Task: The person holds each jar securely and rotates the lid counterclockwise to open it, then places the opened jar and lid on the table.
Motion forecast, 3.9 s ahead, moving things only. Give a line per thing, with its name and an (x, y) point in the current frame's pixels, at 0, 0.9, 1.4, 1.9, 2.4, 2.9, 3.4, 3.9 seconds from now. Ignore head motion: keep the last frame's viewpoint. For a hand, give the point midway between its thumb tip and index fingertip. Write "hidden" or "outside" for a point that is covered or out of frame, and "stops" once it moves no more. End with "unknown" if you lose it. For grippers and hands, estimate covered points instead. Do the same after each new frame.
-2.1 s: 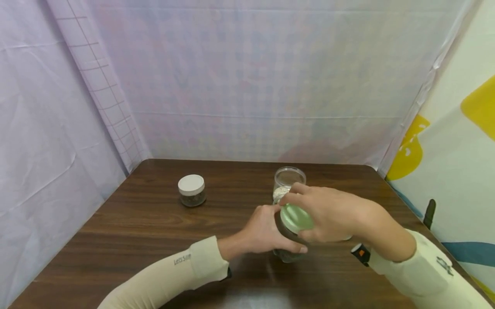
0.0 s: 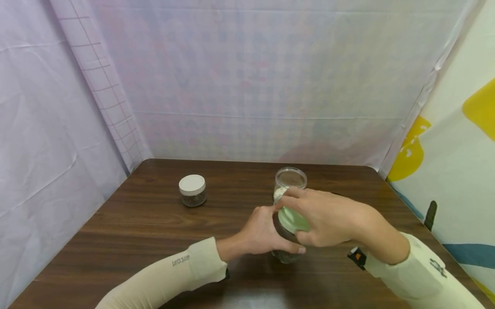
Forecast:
tall clear jar: (288, 242) (287, 223) (271, 187) (260, 167) (257, 169) (259, 175) (258, 181) (258, 182)
light green lid: (295, 220) (315, 179) (319, 198) (318, 219) (316, 229) stops
left hand: (300, 229) (293, 219) (276, 185) (264, 163) (260, 164) (260, 169) (259, 173) (259, 175)
right hand: (283, 221) (301, 180) (308, 199) (307, 218) (307, 228) stops

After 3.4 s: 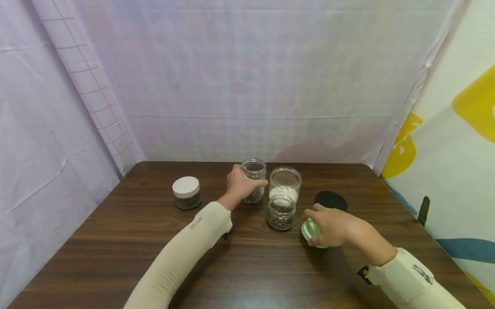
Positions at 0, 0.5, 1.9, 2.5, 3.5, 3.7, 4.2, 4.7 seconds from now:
light green lid: (312, 232) (312, 231) (305, 240) (305, 241) (310, 241) stops
left hand: (253, 174) (253, 176) (248, 172) (240, 176) (183, 196) (185, 199) (186, 197) (186, 194)
right hand: (302, 231) (302, 232) (297, 242) (296, 241) (300, 220) stops

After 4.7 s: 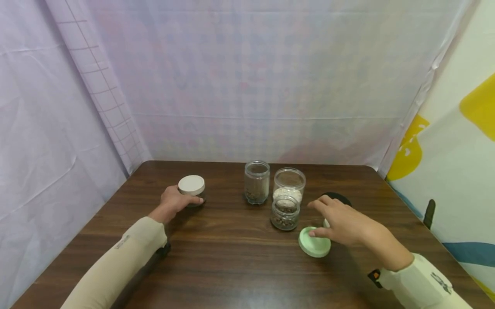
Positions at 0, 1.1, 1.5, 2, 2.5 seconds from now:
short clear jar of brown beans: (193, 197) (225, 179) (254, 190) (275, 201) (277, 204)
white screw lid: (191, 185) (224, 164) (254, 172) (280, 185) (285, 188)
left hand: (191, 193) (226, 173) (254, 183) (277, 193) (285, 198)
right hand: (305, 218) (301, 205) (289, 191) (275, 179) (273, 184)

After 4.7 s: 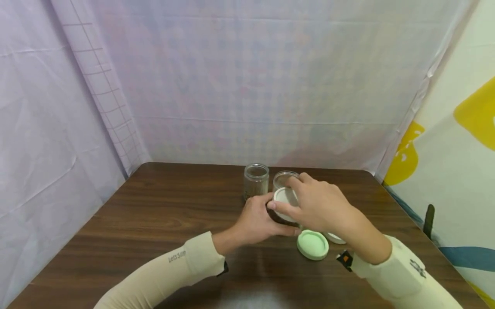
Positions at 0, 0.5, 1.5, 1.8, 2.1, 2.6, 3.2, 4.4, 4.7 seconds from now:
white screw lid: (288, 203) (286, 207) (290, 208) (289, 210) (287, 207) (286, 210) (291, 213) (288, 208) (291, 213)
right hand: (276, 193) (274, 204) (275, 196) (282, 185) (275, 200) (275, 209) (286, 215) (278, 205) (282, 215)

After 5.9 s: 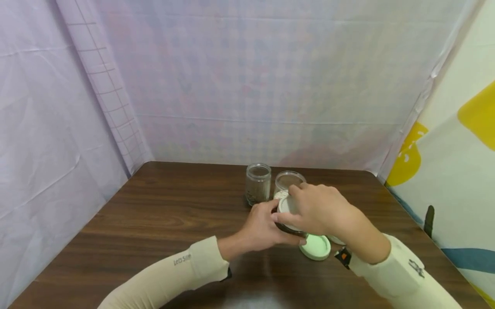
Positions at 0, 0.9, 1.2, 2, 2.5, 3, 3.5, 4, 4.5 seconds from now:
short clear jar of brown beans: (288, 226) (288, 226) (288, 223) (261, 209) (253, 202) (253, 207) (256, 211) stops
white screw lid: (291, 210) (294, 215) (298, 208) (328, 178) (340, 186) (348, 194) (356, 198) (360, 207) (367, 225)
left hand: (299, 224) (299, 220) (295, 223) (262, 210) (254, 203) (252, 206) (254, 213) stops
right hand: (280, 204) (288, 218) (292, 210) (318, 177) (330, 183) (342, 192) (350, 194) (354, 204) (355, 217)

